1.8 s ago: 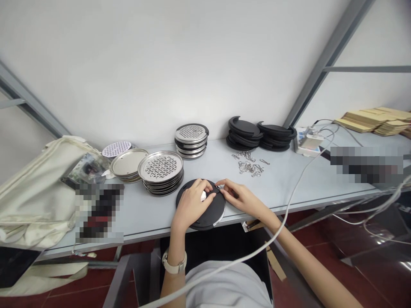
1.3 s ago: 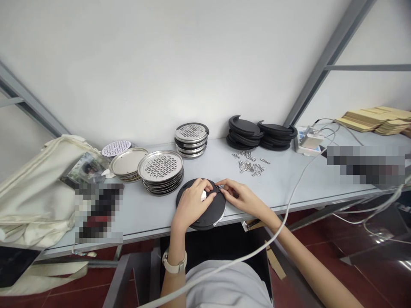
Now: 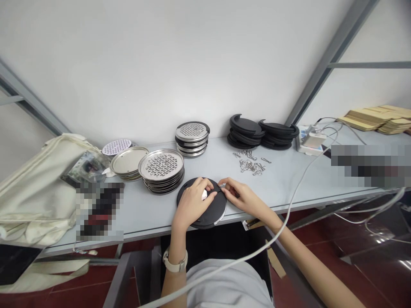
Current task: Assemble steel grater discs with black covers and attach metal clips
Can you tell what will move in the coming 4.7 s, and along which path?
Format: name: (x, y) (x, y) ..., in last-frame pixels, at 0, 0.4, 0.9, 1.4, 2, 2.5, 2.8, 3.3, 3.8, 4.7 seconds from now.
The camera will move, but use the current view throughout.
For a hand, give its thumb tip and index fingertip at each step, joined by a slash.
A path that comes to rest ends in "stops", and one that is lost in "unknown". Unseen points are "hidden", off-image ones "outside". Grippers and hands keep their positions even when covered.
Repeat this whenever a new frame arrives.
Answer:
small metal clip: (223, 186) (222, 184) (222, 185) (224, 187) (225, 191) (225, 188) (227, 181) (226, 182) (213, 180) (217, 182)
right hand: (223, 189)/(219, 187) (224, 188)/(221, 185) (226, 186)/(222, 187) (227, 187)/(223, 189) (228, 193)/(225, 192) (228, 189)/(229, 191) (229, 184)/(230, 185) (230, 183)/(228, 181) (215, 179)/(214, 181) (219, 185)/(213, 180)

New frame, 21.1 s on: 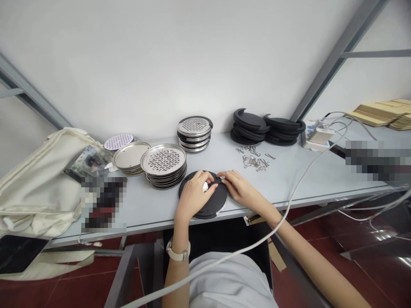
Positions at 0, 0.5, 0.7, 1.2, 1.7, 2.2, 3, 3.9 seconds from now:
right hand: (224, 181)/(217, 179) (224, 181)/(215, 178) (224, 181)/(215, 178) (226, 178)/(226, 180) (224, 177)/(221, 181) stops

